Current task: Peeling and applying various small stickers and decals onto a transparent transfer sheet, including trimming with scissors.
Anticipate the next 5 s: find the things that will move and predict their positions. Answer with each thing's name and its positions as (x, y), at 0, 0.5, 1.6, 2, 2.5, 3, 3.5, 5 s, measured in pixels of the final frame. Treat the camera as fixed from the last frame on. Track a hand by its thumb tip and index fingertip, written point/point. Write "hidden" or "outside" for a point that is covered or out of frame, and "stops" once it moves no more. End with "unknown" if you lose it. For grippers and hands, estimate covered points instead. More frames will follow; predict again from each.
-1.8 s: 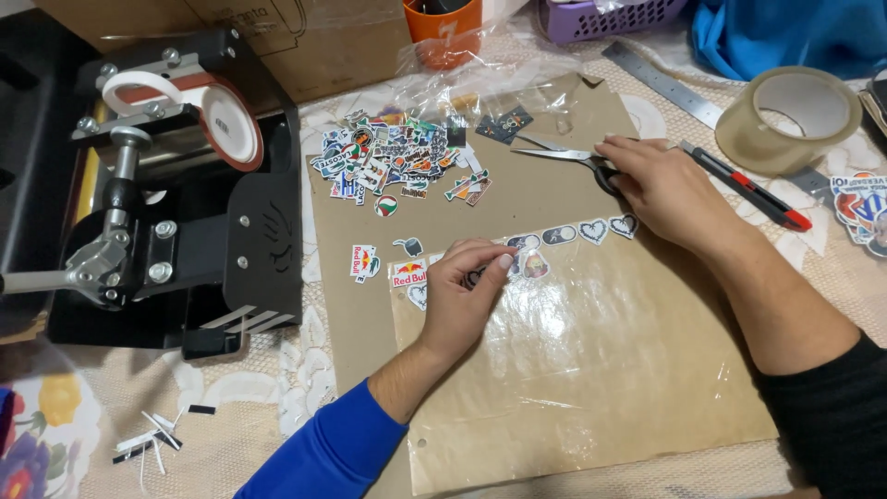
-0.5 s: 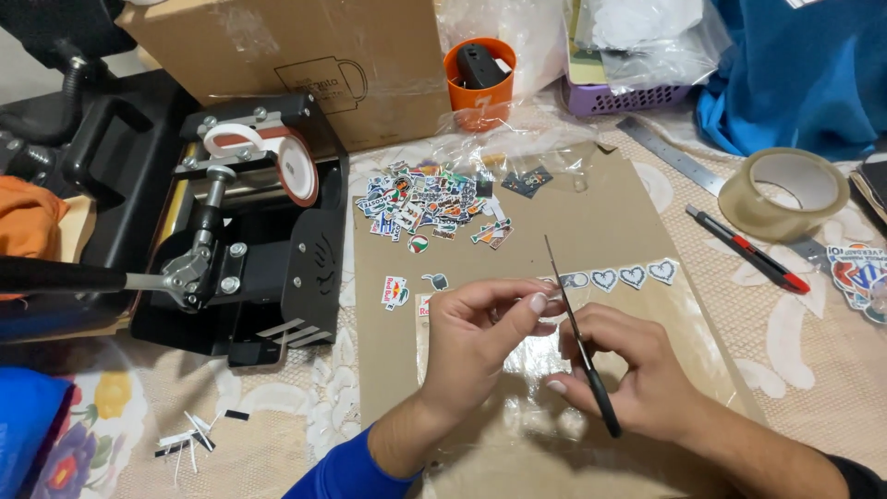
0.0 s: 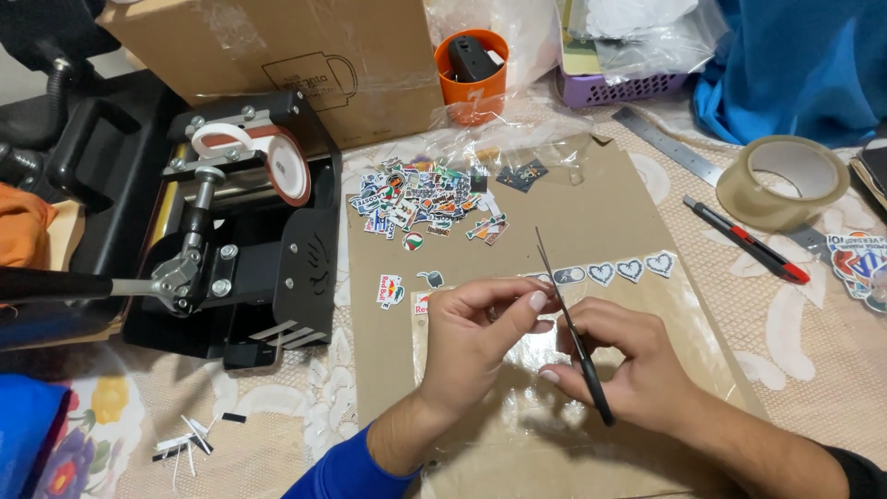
black-handled scissors: (571, 330) (577, 311) (595, 225) (597, 216) stops
small dark sticker with a tail: (434, 279) (434, 279) (434, 279) (434, 279) (471, 318) (529, 381) (526, 413) (534, 434)
left hand: (539, 301)/(547, 295) (520, 286)/(537, 277) (500, 391)/(516, 378) (500, 397)/(515, 387) (495, 407)/(511, 398) (454, 399)/(460, 378) (487, 453)/(488, 449) (495, 455)/(479, 418)
right hand: (541, 370)/(560, 352) (546, 344)/(573, 342) (623, 235)/(599, 217) (466, 282)/(465, 270) (439, 276)/(442, 271) (565, 387)/(549, 381) (555, 431)/(539, 419) (567, 446)/(548, 429)

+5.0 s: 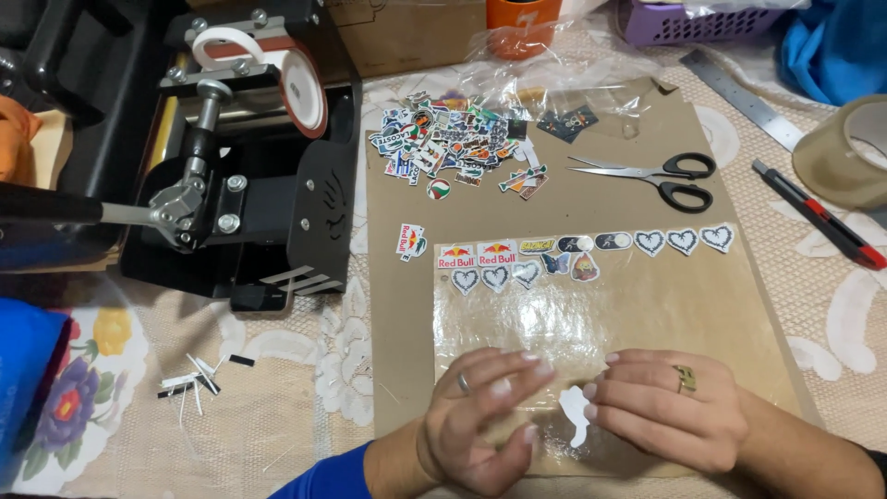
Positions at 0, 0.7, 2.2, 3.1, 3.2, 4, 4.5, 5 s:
small dark sticker with a tail: (574, 409) (615, 262) stops
Lacoste sticker: hidden hidden hidden hidden hidden (396, 143) (396, 143) (406, 122)
left hand: (529, 426)/(518, 389) (514, 323)/(475, 243) (504, 329)/(530, 292) (509, 338)/(533, 303) (495, 325)/(511, 284) (507, 328)/(529, 320) stops
right hand: (611, 426)/(589, 405) (621, 256)/(627, 241) (594, 305)/(590, 288) (560, 327)/(556, 317) (565, 319)/(553, 312) (419, 151)/(407, 111) (416, 147)/(402, 109) (430, 131)/(424, 99)

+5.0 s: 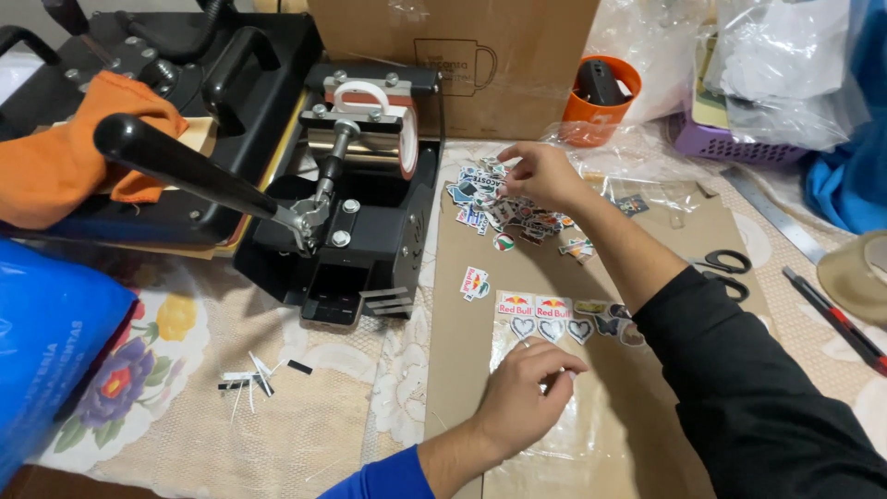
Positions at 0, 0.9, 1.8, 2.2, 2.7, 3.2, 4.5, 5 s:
round volleyball sticker: hidden (654, 416) (634, 444) (631, 449) (618, 408) (677, 332) (669, 334) (667, 333)
Lacoste sticker: (482, 180) (593, 398) stops
left hand: (561, 373)/(584, 371) (590, 397)/(592, 388) (604, 455)/(615, 443) (616, 444)/(621, 435) (609, 415)/(605, 409) (597, 402)/(600, 393) (578, 382)/(584, 378) (356, 292)/(353, 283)
right hand: (503, 191)/(501, 164) (680, 452)/(666, 433) (649, 445)/(638, 448) (636, 445)/(634, 447) (635, 407)/(630, 409) (686, 331)/(692, 348) (670, 327)/(709, 354) (669, 329)/(694, 353)

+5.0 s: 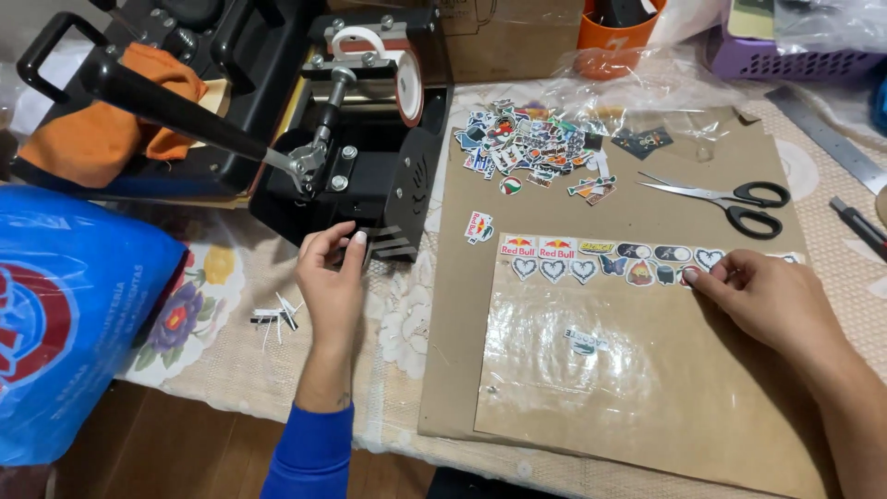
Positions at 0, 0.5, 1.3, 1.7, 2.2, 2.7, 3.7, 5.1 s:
round volleyball sticker: (687, 276) (690, 274) (701, 266) (709, 260) stops
clear tape strip: hidden (362, 239) (548, 249) (736, 226) (723, 230) (723, 222) (680, 276) (684, 252)
left hand: (357, 235)/(356, 227) (352, 238)/(350, 231) (529, 259)/(520, 262) (682, 227)/(670, 232) (686, 227)/(674, 232) (682, 209)/(673, 219) (673, 291)/(673, 286) (647, 249)/(651, 184)
right hand: (689, 271)/(718, 297) (692, 269)/(720, 297) (697, 292)/(690, 286) (801, 228)/(799, 198) (756, 238)/(763, 221) (760, 224)/(773, 231) (730, 281)/(718, 289) (721, 266)/(727, 264)

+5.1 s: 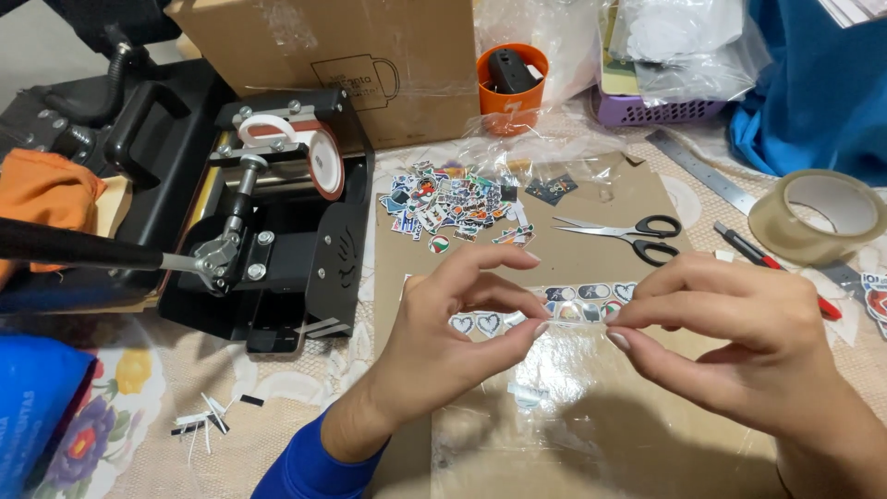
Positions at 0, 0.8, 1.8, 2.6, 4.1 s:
clear tape strip: (577, 323) (575, 306) (580, 317) (580, 306) (578, 305)
left hand: (543, 325)/(534, 265) (542, 315)/(552, 297) (539, 315)/(556, 304) (544, 316)/(548, 303) (558, 311)/(557, 299)
right hand: (612, 331)/(617, 328) (638, 312)/(618, 309) (636, 334)/(625, 326) (616, 317)/(622, 315) (613, 310)/(601, 301)

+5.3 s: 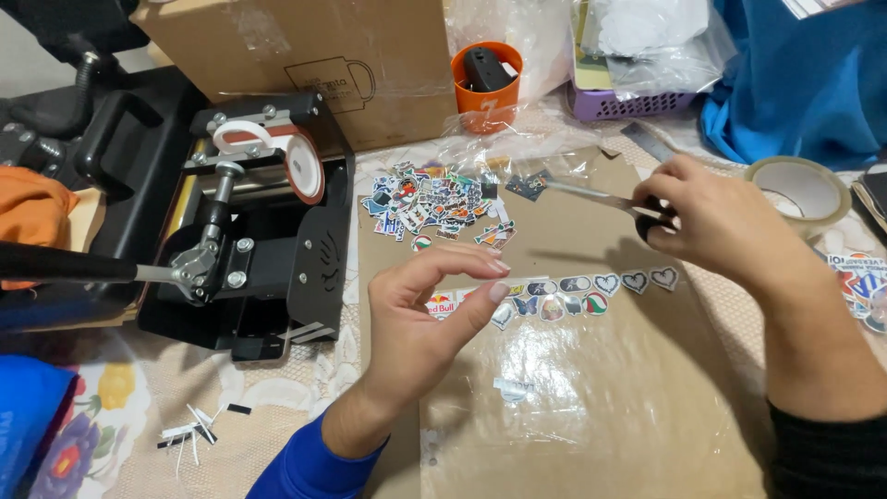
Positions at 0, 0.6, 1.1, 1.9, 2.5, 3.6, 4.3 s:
black-handled scissors: (624, 204) (586, 370) (589, 357) (595, 335) (584, 334) (552, 233) (552, 233)
Red Bull sticker: (401, 289) (401, 289) (401, 289) (401, 289) (401, 289) (390, 283) (542, 306)
clear tape strip: (516, 277) (557, 300) (565, 303) (542, 280) (554, 292) (145, 371) (146, 285)
left hand: (502, 286)/(497, 279) (537, 309)/(533, 302) (548, 314)/(542, 307) (537, 313)/(518, 280) (537, 297)/(540, 274) (90, 302)/outside (296, 334)/(135, 279)
right hand: (651, 240)/(641, 212) (554, 423)/(571, 386) (551, 404)/(577, 390) (560, 367)/(589, 368) (577, 333)/(592, 319) (395, 301)/(407, 267) (569, 307)/(568, 292)

